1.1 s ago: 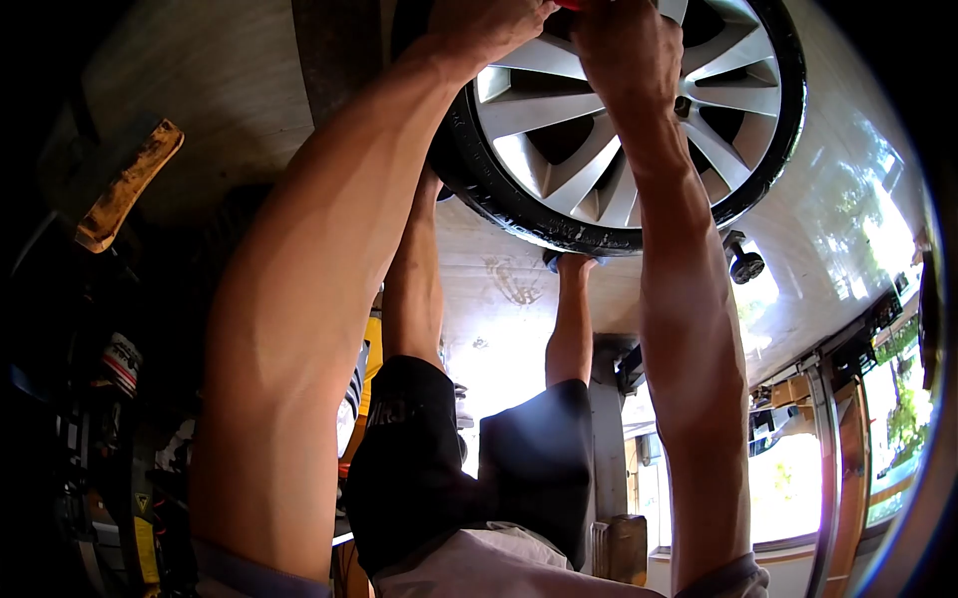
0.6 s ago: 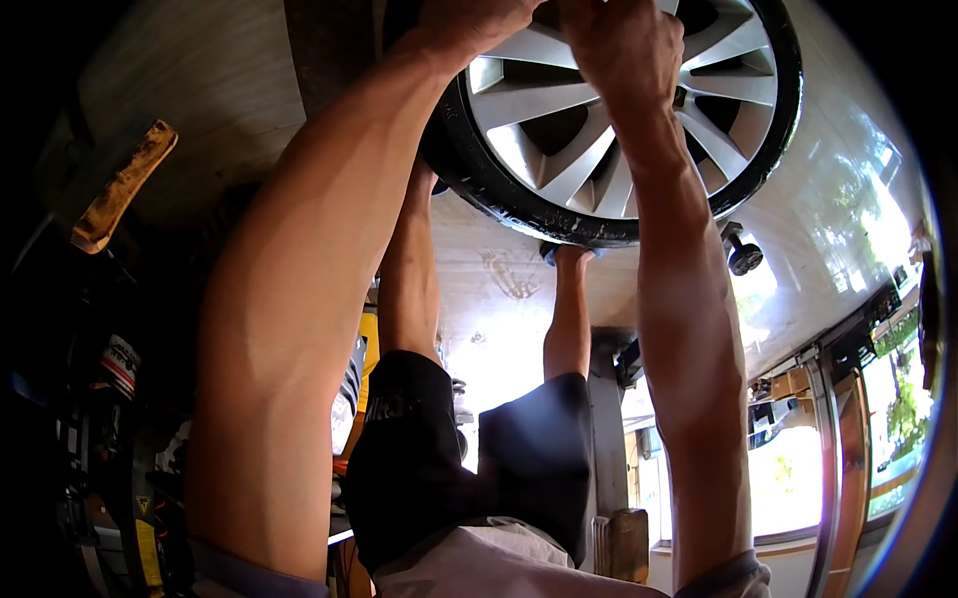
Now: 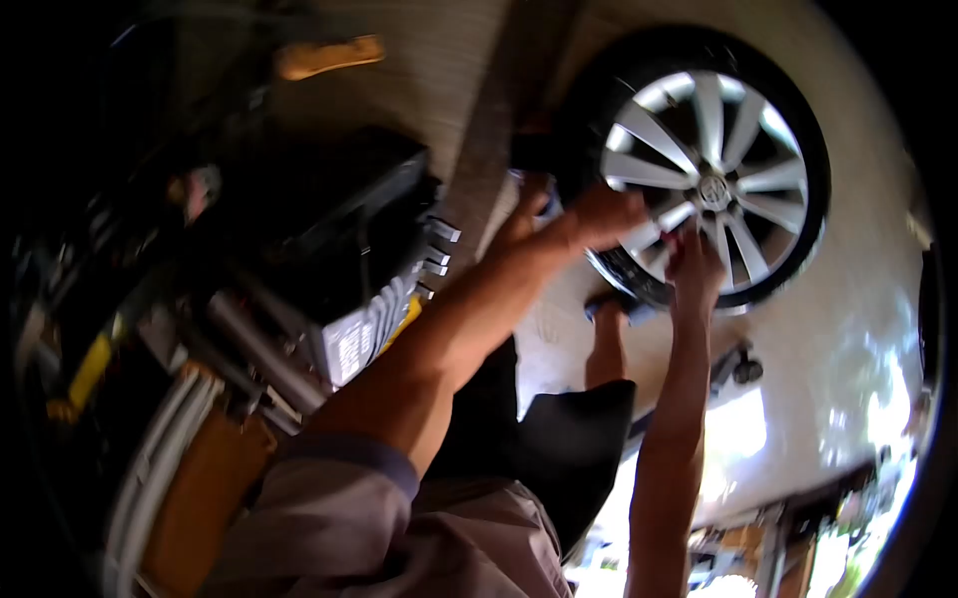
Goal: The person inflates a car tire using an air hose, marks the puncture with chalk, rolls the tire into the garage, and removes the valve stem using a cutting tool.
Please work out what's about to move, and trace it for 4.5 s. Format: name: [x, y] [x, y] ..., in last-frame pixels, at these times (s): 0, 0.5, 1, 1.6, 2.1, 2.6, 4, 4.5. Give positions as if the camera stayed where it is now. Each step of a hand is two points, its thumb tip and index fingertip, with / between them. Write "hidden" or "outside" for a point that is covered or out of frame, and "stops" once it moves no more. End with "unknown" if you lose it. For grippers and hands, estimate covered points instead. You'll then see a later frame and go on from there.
red-handled cutting tool: [669, 238] [679, 448] [652, 446] [301, 243] [292, 244] hidden hidden hidden
small valve stem: hidden [315, 295] [270, 264] hidden hidden hidden hidden hidden
left hand: [634, 224]/[633, 218] [335, 302]/[345, 296] [285, 255]/[283, 256] [443, 373]/[438, 364] [483, 387]/[483, 382] [430, 410]/[435, 388] [415, 476]/[420, 463] [408, 533]/[420, 519]
right hand: [689, 225]/[681, 241] [689, 458]/[673, 471] [662, 450]/[648, 462] [279, 270]/[276, 260] [612, 402]/[622, 391] [596, 565]/[597, 557] [630, 552]/[637, 540] [620, 573]/[608, 560]

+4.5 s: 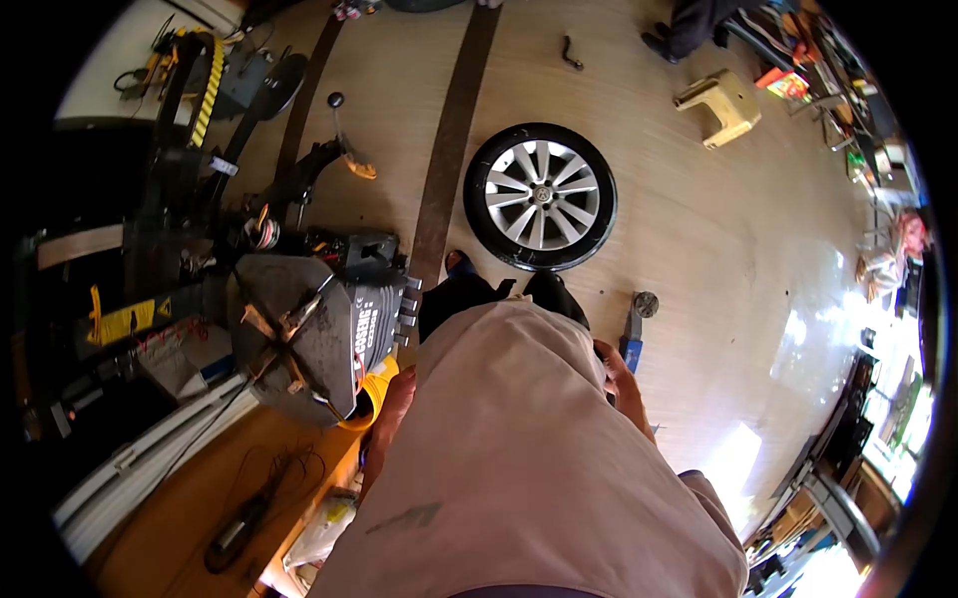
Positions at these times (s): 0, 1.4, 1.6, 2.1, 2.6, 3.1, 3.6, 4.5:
left hand: [422, 370]/[430, 365] [395, 330]/[397, 334] [397, 333]/[399, 341] [403, 332]/[400, 329] [391, 315]/[387, 321] [376, 330]/[382, 319] [405, 321]/[404, 322] [436, 268]/[421, 274]
right hand: [588, 344]/[575, 348] [570, 329]/[566, 326] [570, 326]/[563, 322] [561, 344]/[553, 329] [557, 356]/[551, 335] [582, 391]/[571, 370] [588, 378]/[574, 358] [579, 313]/[574, 315]

